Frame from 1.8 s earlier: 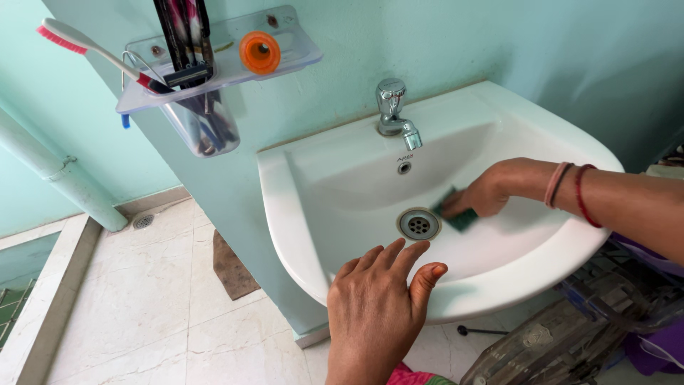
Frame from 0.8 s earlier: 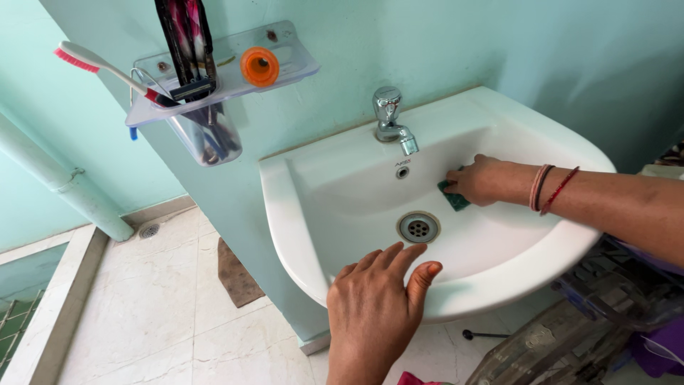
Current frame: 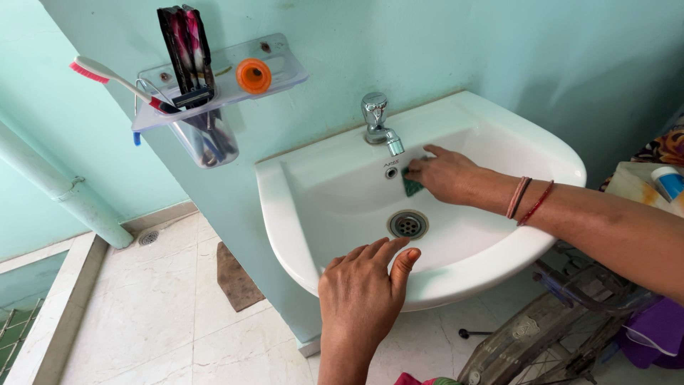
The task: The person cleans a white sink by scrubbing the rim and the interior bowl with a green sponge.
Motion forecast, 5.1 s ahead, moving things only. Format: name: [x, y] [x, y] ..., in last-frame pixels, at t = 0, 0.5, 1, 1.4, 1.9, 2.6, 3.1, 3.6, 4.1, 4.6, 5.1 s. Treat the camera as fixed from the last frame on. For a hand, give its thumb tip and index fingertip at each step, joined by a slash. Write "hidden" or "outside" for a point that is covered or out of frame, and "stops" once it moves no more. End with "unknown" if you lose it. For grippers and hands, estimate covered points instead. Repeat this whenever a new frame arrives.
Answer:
green scouring sponge: [411, 182] [422, 169] [453, 183] [448, 191] [381, 218] [354, 192] [333, 215] [335, 181] [338, 148] [275, 174] [271, 183]
left hand: [415, 250]/[402, 249] [415, 251]/[400, 250] [414, 251]/[402, 247] [414, 248]/[400, 247] [417, 249]/[403, 251] [421, 251]/[404, 250] [420, 251]/[404, 249] [418, 252]/[404, 252] [422, 252]/[406, 256] [423, 252]/[409, 254] [427, 255]/[412, 261]
right hand: [433, 179]/[410, 178] [443, 165]/[425, 163] [461, 176]/[453, 172] [459, 185]/[455, 179] [401, 219]/[374, 212] [377, 188]/[354, 182] [356, 215]/[334, 213] [374, 180]/[362, 164] [352, 164]/[331, 149] [290, 179]/[271, 172] [286, 192]/[264, 192]

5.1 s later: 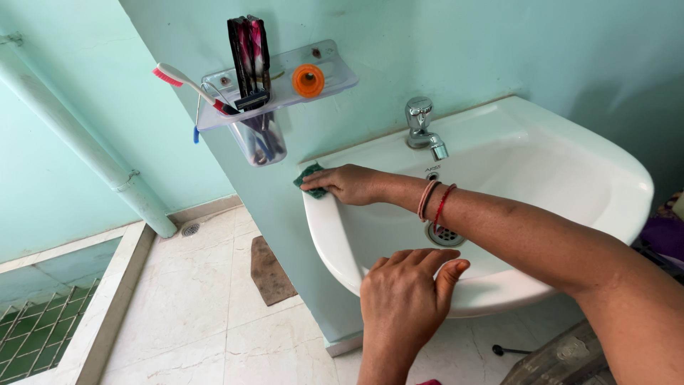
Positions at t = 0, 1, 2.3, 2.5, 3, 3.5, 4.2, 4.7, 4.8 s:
green scouring sponge: [311, 181] [408, 290] [454, 282] [559, 257] [584, 247] [611, 167] [502, 116] [433, 139] [440, 147]
left hand: [466, 258]/[448, 263] [402, 237]/[408, 235] [414, 229]/[398, 231] [418, 235]/[400, 239] [431, 242]/[421, 225] [457, 247]/[443, 239] [458, 252]/[442, 242] [459, 253]/[447, 236] [460, 253]/[449, 238]
right hand: [324, 190]/[303, 189] [414, 292]/[390, 293] [465, 309]/[440, 293] [574, 281]/[548, 270] [596, 273]/[575, 258] [626, 183]/[610, 168] [507, 126]/[503, 111] [436, 140]/[443, 137] [429, 144]/[424, 140]

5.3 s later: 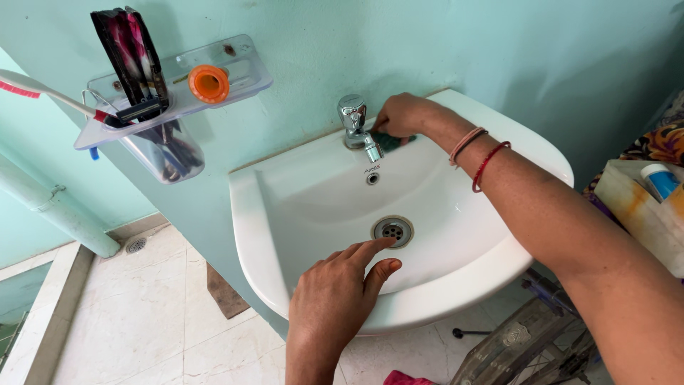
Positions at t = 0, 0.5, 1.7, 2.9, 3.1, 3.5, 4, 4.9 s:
green scouring sponge: [393, 140] [385, 128] [393, 138] [434, 100] [439, 104] [480, 116] [529, 197] [533, 213]
right hand: [388, 131]/[382, 130] [397, 128]/[392, 129] [401, 135]/[382, 142] [446, 102]/[435, 101] [450, 108]/[440, 100] [488, 124]/[474, 116] [552, 190]/[529, 190] [540, 225]/[532, 208]

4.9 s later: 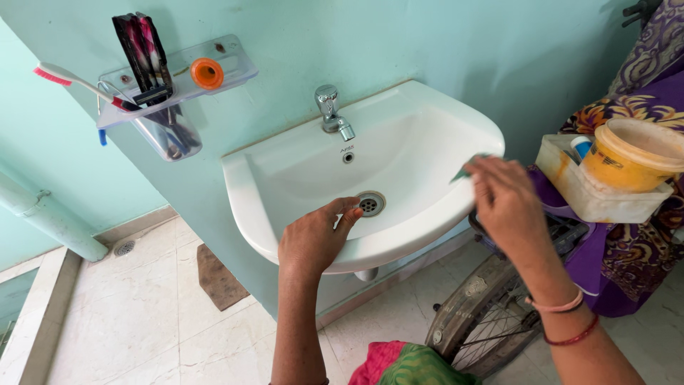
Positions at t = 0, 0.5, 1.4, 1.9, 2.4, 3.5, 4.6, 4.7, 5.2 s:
green scouring sponge: [466, 170] [442, 218] [448, 122] [435, 188] [406, 167] [339, 209] [328, 211] [327, 212] [283, 232]
right hand: [470, 177]/[466, 167] [452, 254]/[444, 228] [458, 124]/[451, 129] [437, 189]/[447, 197] [428, 170]/[405, 172] [352, 205]/[337, 209] [346, 233]/[341, 232] [344, 224]/[334, 217] [310, 235]/[298, 239]

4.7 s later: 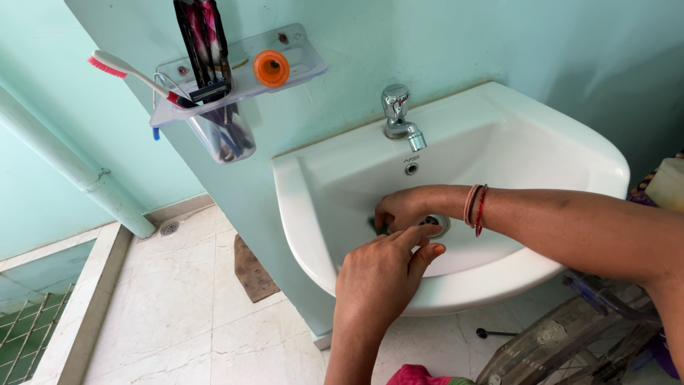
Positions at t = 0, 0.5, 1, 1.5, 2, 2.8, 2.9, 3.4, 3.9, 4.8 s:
green scouring sponge: [377, 225] [335, 256] [308, 253] [291, 172] [299, 174] [313, 178] [310, 187] [316, 259] [279, 191] [350, 141]
left hand: [441, 249]/[428, 237] [432, 236]/[426, 224] [432, 235]/[419, 233] [435, 237]/[422, 223] [435, 242]/[424, 239] [436, 246]/[427, 240] [434, 248]/[424, 244] [441, 252]/[425, 252] [429, 249]/[411, 263] [442, 250]/[425, 254]
right hand: [398, 242]/[384, 231] [368, 266]/[350, 265] [332, 268]/[312, 269] [331, 183]/[289, 178] [392, 174]/[389, 165] [350, 193]/[303, 180] [339, 194]/[299, 189] [334, 250]/[319, 266] [309, 199]/[269, 199] [362, 167]/[350, 155]

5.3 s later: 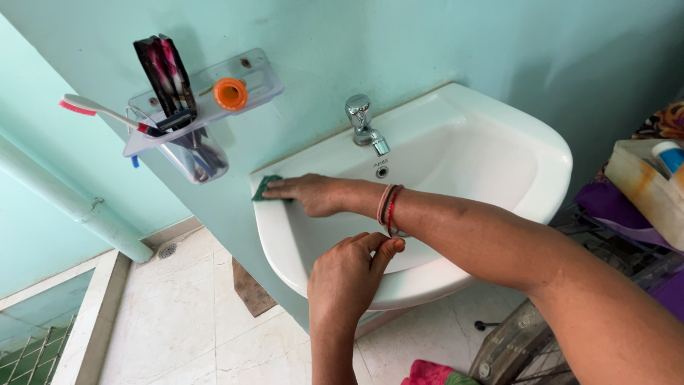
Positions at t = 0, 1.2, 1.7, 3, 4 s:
green scouring sponge: [268, 188] [287, 174] [323, 157] hidden hidden
right hand: [315, 201]/[265, 195] [322, 186]/[283, 175] [339, 186]/[329, 171] [364, 189]/[348, 162] [366, 171]/[350, 151]

